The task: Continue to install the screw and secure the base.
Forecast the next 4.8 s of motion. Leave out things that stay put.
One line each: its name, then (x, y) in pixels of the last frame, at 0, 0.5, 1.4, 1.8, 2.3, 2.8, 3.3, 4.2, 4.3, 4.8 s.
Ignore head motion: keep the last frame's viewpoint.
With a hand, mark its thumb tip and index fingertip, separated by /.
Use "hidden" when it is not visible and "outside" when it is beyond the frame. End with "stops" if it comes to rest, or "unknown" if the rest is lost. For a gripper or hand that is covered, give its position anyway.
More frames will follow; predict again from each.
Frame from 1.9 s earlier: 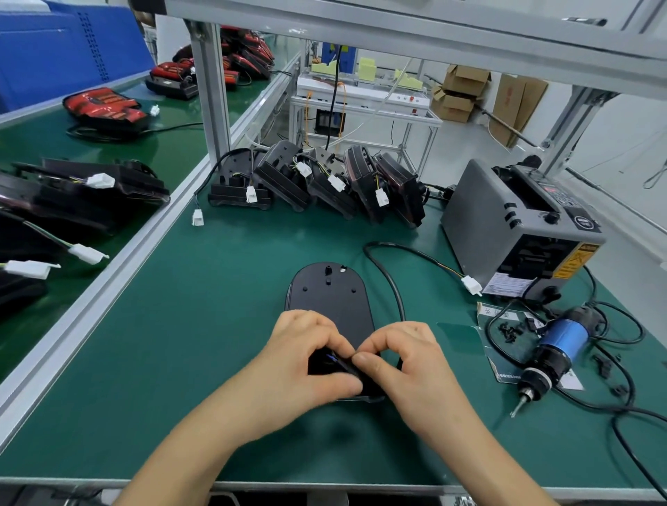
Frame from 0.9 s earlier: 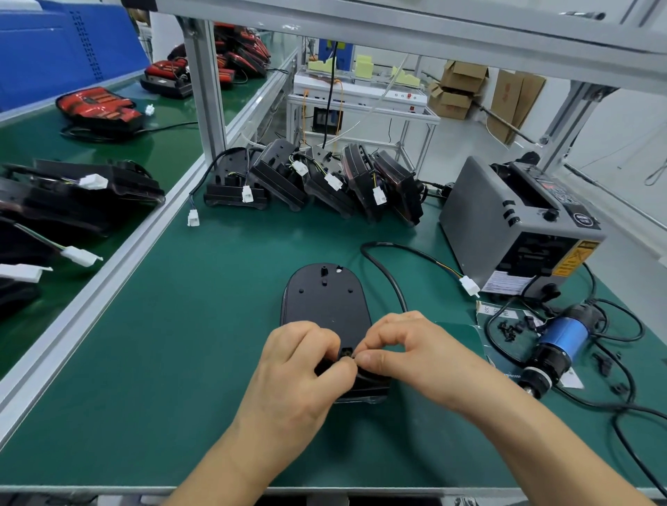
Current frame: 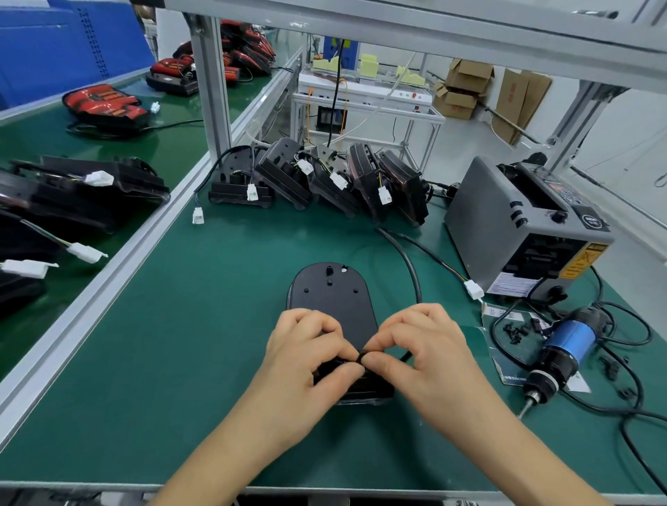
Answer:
blue and black electric screwdriver: (568, 345) (568, 345) (568, 345) (568, 345) (568, 345) (568, 345) (568, 345) (608, 332) (624, 318) (627, 283)
left hand: (363, 367)/(360, 365) (340, 364)/(341, 366) (374, 372)/(347, 361) (324, 376)/(336, 370) (326, 376)/(342, 369) (331, 372)/(344, 373) (331, 387)/(343, 374) (325, 389)/(344, 375) (327, 389)/(344, 375) (327, 395)/(344, 377)
right hand: (355, 354)/(360, 361) (355, 355)/(360, 358) (351, 354)/(353, 349) (347, 353)/(356, 348) (341, 352)/(353, 348) (348, 345)/(350, 346) (515, 290)/(510, 297) (593, 319)/(589, 340) (612, 302)/(601, 321) (630, 253)/(601, 256)

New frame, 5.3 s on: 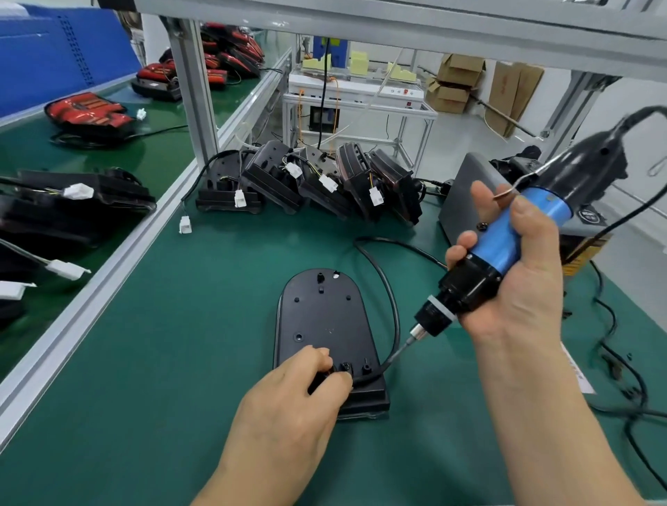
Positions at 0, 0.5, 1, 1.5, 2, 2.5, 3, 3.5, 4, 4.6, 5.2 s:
blue and black electric screwdriver: (513, 235) (432, 221) (403, 228) (361, 228) (373, 226) (363, 232) (530, 224) (621, 318) (586, 328) (572, 332) (567, 327)
left hand: (325, 393)/(339, 386) (329, 386)/(339, 384) (327, 394)/(338, 388) (321, 395)/(332, 390) (322, 398)/(333, 391) (320, 409)/(330, 394) (326, 394)/(334, 392) (332, 404)/(346, 389) (347, 386)/(354, 386) (352, 381)/(356, 384) (354, 379)/(356, 383)
right hand: (504, 203)/(498, 199) (414, 204)/(424, 189) (398, 205)/(408, 186) (361, 216)/(371, 192) (356, 218)/(362, 200) (329, 235)/(339, 213) (538, 190)/(517, 189) (626, 285)/(615, 294) (576, 303)/(574, 322) (571, 316)/(579, 340) (551, 264)/(553, 265)

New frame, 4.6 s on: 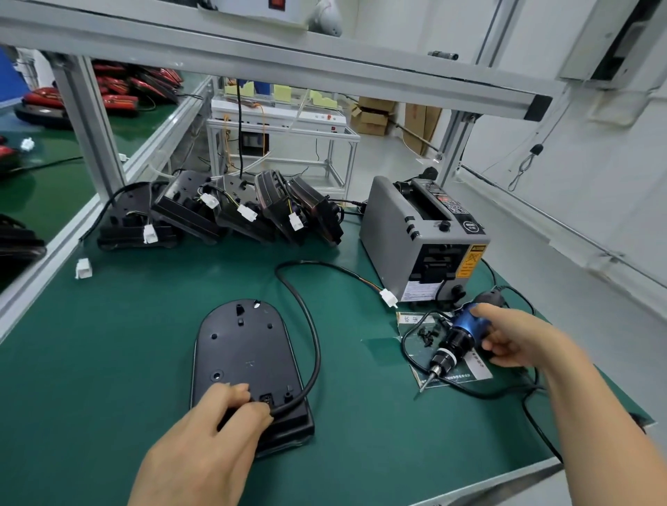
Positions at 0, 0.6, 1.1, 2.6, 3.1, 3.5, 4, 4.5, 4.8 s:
left hand: (266, 413)/(271, 415) (268, 411)/(272, 414) (265, 413)/(272, 417) (200, 365)/(210, 325) (198, 365)/(201, 327) unknown
right hand: (469, 312)/(478, 332) (448, 269)/(450, 270) (441, 258)/(450, 263) (208, 364)/(214, 360) (207, 380)/(214, 377) (211, 368)/(218, 369) stops

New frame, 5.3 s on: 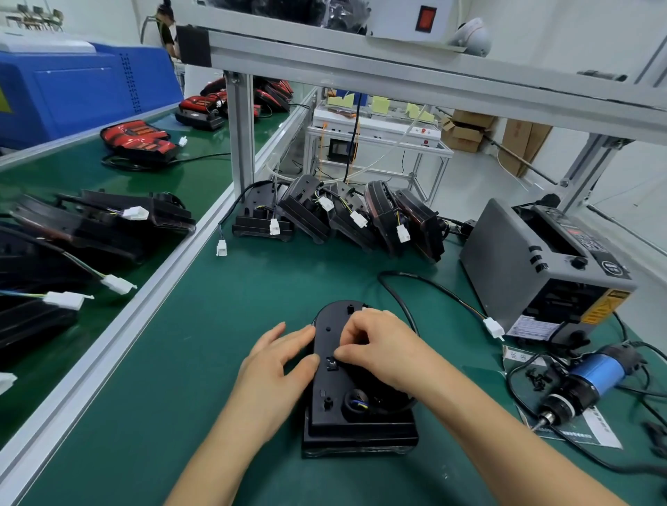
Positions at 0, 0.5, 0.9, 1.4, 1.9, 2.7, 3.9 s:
black plastic base with cable: (357, 380) (356, 378) (357, 376) (358, 377) (358, 377) (360, 377) (353, 346)
left hand: (313, 348)/(320, 314) (280, 397)/(330, 360) (286, 408)/(337, 366) (308, 312)/(301, 258) (300, 225)/(297, 240) (308, 343)/(304, 372) (335, 372)/(336, 350)
right hand: (331, 349)/(341, 350) (384, 365)/(372, 346) (419, 337)/(424, 317) (407, 311)/(401, 301) (416, 322)/(409, 307) (375, 364)/(382, 358) (385, 319)/(380, 303)

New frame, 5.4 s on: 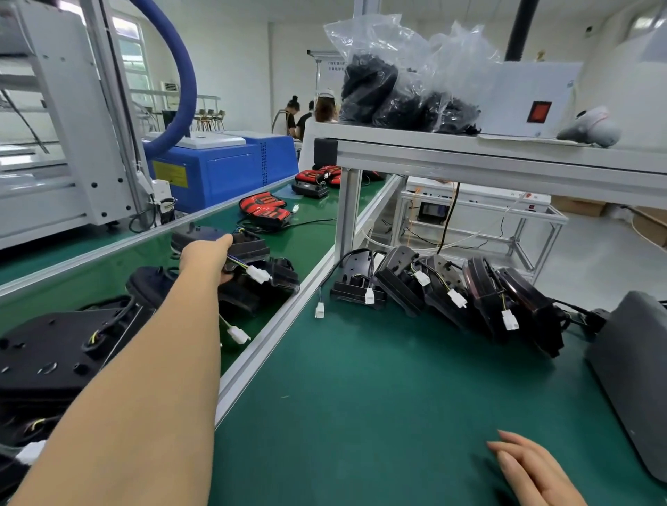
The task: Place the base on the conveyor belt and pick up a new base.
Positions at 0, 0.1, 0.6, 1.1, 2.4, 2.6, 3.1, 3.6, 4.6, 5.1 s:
black plastic base with cable: (533, 310) (533, 310) (533, 310) (533, 310) (539, 301) (542, 296) (561, 299) (476, 402) (457, 494) (458, 504)
left hand: (231, 235)/(217, 250) (231, 238)/(215, 257) (228, 240)/(191, 263) (224, 245)/(185, 250) (394, 364)/(390, 351) (395, 363)/(390, 351) (393, 358)/(386, 343) (442, 345)/(441, 377) (424, 414)/(431, 413) (416, 415)/(415, 418)
right hand: (496, 459)/(480, 448) (494, 459)/(478, 447) (489, 460)/(481, 441) (491, 466)/(485, 454) (552, 307)/(566, 296) (567, 292)/(582, 280) (588, 309)/(604, 283) (503, 444)/(522, 399) outside/(492, 488) outside

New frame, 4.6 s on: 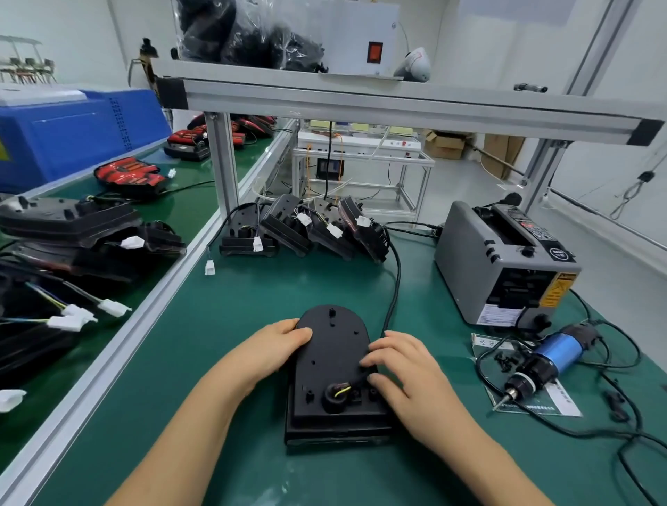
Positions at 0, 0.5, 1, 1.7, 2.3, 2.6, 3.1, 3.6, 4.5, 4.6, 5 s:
small black cable clip: hidden hidden hidden hidden hidden hidden hidden hidden (469, 329) (424, 343) (370, 366)
left hand: (308, 325)/(317, 324) (304, 329)/(306, 334) (305, 329)/(307, 327) (322, 346)/(336, 336) (353, 408)/(359, 398) (340, 410)/(348, 391) (359, 413)/(361, 403) (357, 412)/(361, 412) (359, 414)/(360, 414) (361, 412)/(359, 411) (365, 376)/(372, 365)
right hand: (369, 370)/(360, 359) (376, 403)/(377, 404) (400, 277)/(409, 279) (441, 299)/(447, 305) (366, 431)/(362, 413) (368, 400)/(361, 403) (367, 404)/(358, 400) (527, 338)/(514, 339) (476, 321)/(470, 335) (428, 340)/(421, 341) (376, 366)/(365, 364)

